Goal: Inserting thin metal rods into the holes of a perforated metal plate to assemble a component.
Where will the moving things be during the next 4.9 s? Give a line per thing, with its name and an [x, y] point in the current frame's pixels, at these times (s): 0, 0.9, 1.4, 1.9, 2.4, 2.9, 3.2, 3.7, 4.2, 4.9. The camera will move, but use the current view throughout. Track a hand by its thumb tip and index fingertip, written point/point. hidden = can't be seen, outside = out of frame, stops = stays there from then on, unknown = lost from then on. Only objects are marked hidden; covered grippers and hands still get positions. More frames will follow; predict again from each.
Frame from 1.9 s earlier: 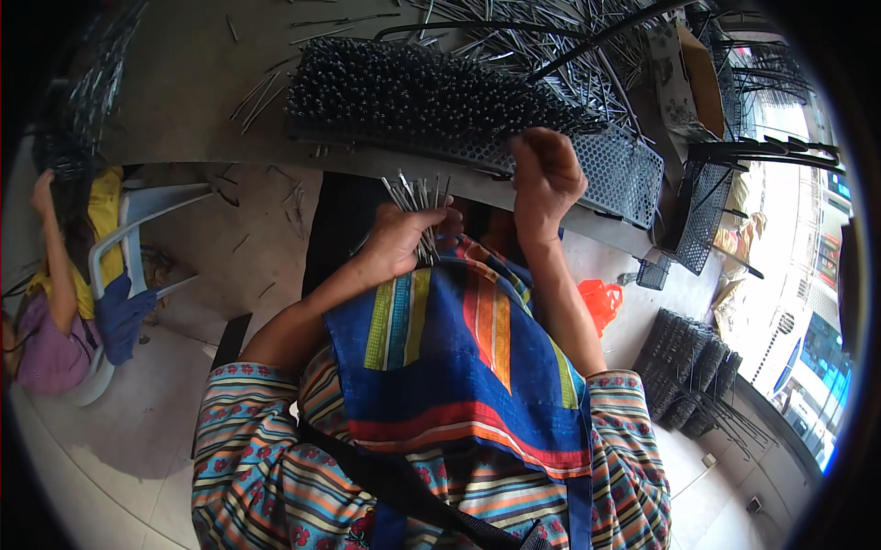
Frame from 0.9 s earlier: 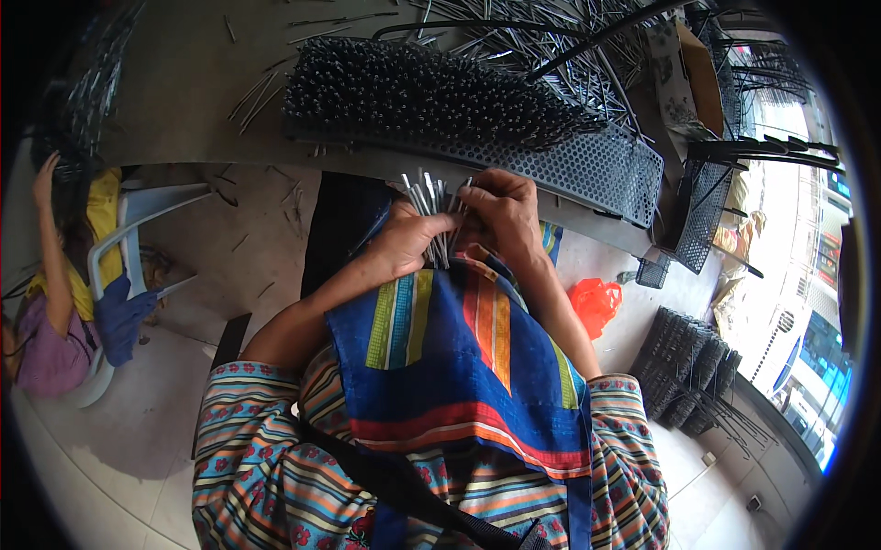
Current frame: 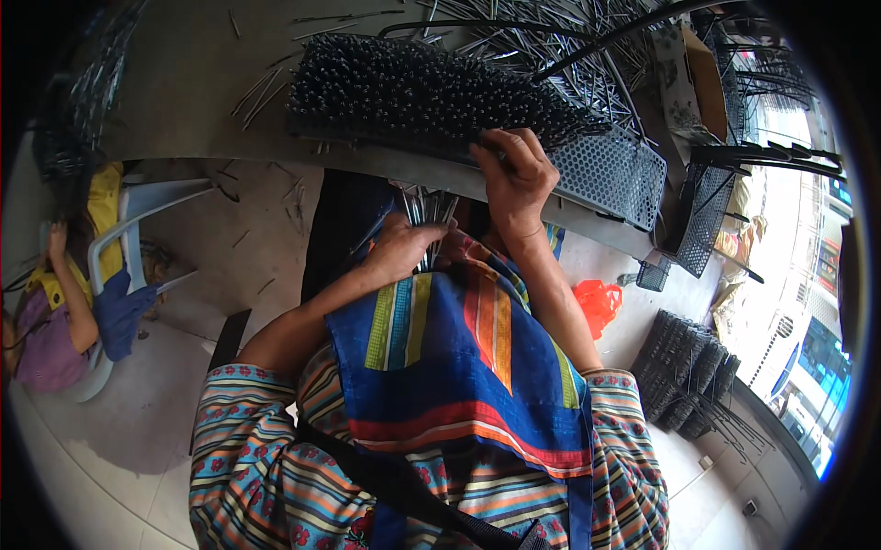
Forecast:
bundle of thin metal rods: [428, 227] [436, 220] [440, 216] [452, 214] [451, 230] [453, 222] [463, 216] stops
thin metal rod: hidden hidden hidden [486, 212] [542, 154] hidden hidden hidden hidden hidden
left hand: [450, 238]/[458, 229] [462, 217]/[465, 205] [460, 210]/[467, 200] [481, 210]/[486, 200] [470, 242]/[479, 234] [474, 229]/[486, 221] [483, 220]/[491, 207] [483, 219]/[489, 203] [487, 219]/[494, 201] [489, 218]/[496, 203]
right hand: [486, 146]/[488, 136] [463, 153]/[468, 135] [466, 143]/[466, 132] [497, 187]/[497, 186] [541, 159]/[545, 150] [524, 173]/[529, 163] [534, 164]/[538, 154] [528, 177]/[527, 166] [499, 225]/[502, 192] [523, 142]/[524, 131]

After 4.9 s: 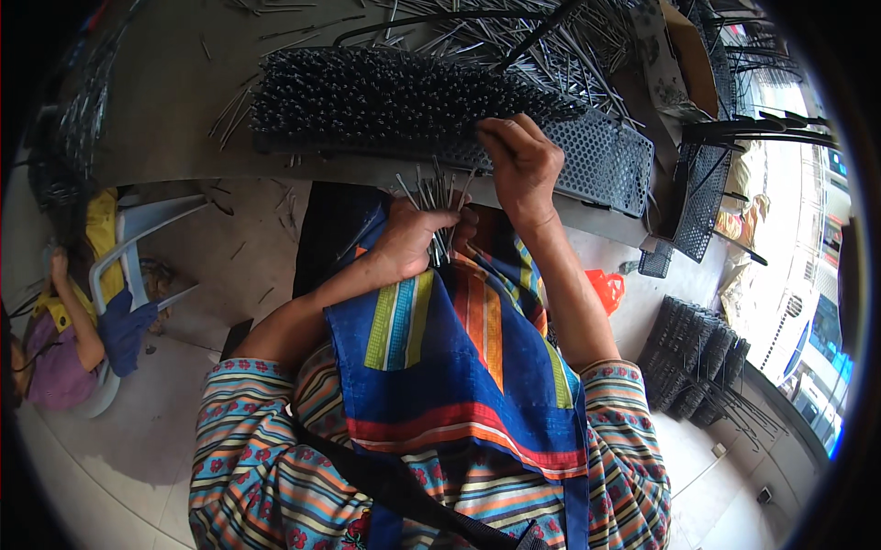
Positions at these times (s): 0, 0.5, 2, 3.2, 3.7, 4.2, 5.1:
bundle of thin metal rods: [438, 216] [437, 211] [440, 209] [442, 212] [447, 217] [441, 235] [421, 218]
thin metal rod: hidden hidden hidden hidden [499, 179] [517, 144] hidden
left hand: [459, 217]/[466, 201] [456, 203]/[461, 193] [457, 208]/[465, 198] [464, 204]/[473, 198] [473, 217]/[483, 207] [449, 249]/[462, 238] [446, 214]/[452, 206]
right hand: [485, 135]/[484, 124] [481, 142]/[475, 111] [529, 136]/[534, 134] [497, 163]/[503, 151] [513, 164]/[515, 162] [523, 147]/[528, 139] [498, 166]/[496, 164]

